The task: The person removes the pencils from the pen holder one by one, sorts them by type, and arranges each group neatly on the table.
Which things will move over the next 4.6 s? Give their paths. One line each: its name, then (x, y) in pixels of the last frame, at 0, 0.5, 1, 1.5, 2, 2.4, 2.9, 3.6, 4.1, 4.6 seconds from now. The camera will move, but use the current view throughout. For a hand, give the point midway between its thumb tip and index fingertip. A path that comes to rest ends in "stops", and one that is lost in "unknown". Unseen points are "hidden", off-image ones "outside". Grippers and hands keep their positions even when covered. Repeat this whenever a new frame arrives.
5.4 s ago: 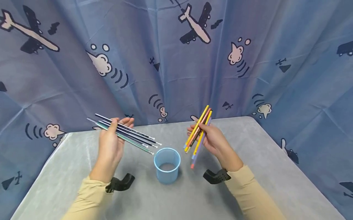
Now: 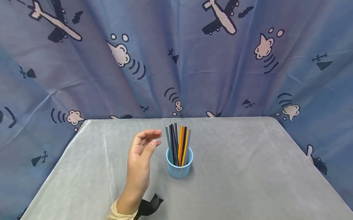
bunch of dark blue and green pencils: (174, 147) (174, 147) (173, 148) (174, 148) (172, 153) (171, 153) (173, 155) (172, 156) (172, 156) (173, 158)
bunch of yellow, red, purple and black pencils: (183, 149) (183, 149) (183, 149) (183, 149) (182, 150) (183, 153) (184, 154) (185, 154) (182, 155) (183, 157)
left hand: (161, 135) (166, 135) (180, 140) (184, 140) (183, 140) (183, 141) (185, 141) (186, 144) (185, 144) (187, 145)

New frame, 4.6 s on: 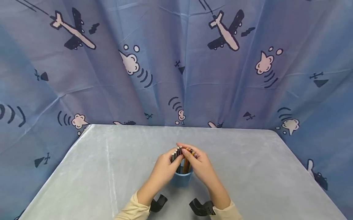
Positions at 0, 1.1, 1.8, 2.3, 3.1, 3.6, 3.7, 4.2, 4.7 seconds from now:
left hand: (191, 153) (187, 152) (187, 154) (188, 157) (187, 160) (188, 157) stops
right hand: (186, 146) (188, 147) (187, 152) (187, 155) (184, 161) (183, 161) (183, 159) (180, 156) (182, 162)

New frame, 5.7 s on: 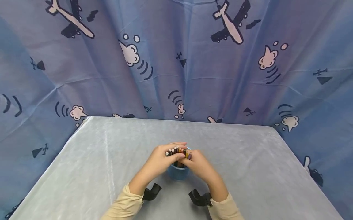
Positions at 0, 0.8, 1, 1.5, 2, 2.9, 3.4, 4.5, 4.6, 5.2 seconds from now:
left hand: (193, 151) (188, 149) (189, 149) (191, 147) (190, 143) (183, 148) (186, 147) (186, 147) (186, 147) (184, 142)
right hand: (183, 157) (182, 156) (181, 156) (181, 158) (183, 156) (181, 154) (183, 155) (184, 153) (185, 153) (186, 151)

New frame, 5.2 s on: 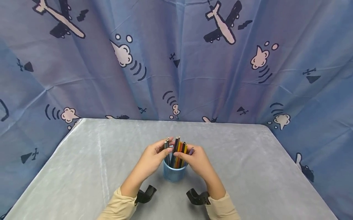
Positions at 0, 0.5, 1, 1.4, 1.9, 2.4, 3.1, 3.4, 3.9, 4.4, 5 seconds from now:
bunch of dark blue and green pencils: (170, 155) (170, 155) (172, 156) (172, 156) (172, 157) (173, 158) (173, 159) (174, 159) stops
left hand: (179, 143) (178, 143) (182, 143) (182, 143) (185, 147) (188, 149) (188, 148) (191, 150) (192, 151) stops
right hand: (181, 151) (181, 152) (179, 153) (178, 152) (180, 155) (181, 156) (180, 157) (181, 158) stops

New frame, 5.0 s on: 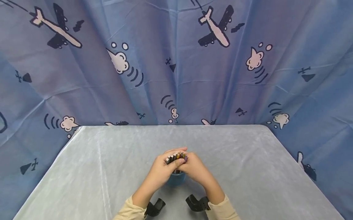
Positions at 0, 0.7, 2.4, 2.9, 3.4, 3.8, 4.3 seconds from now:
bunch of dark blue and green pencils: (173, 165) (171, 164) (165, 157) (170, 165) (166, 161) (169, 155) (169, 158)
bunch of yellow, red, purple and black pencils: (180, 164) (180, 164) (184, 157) (174, 159) (174, 159) (177, 159) (182, 158)
left hand: (193, 155) (189, 153) (172, 146) (137, 123) (175, 151) (180, 144) (176, 143)
right hand: (179, 164) (179, 162) (186, 147) unknown

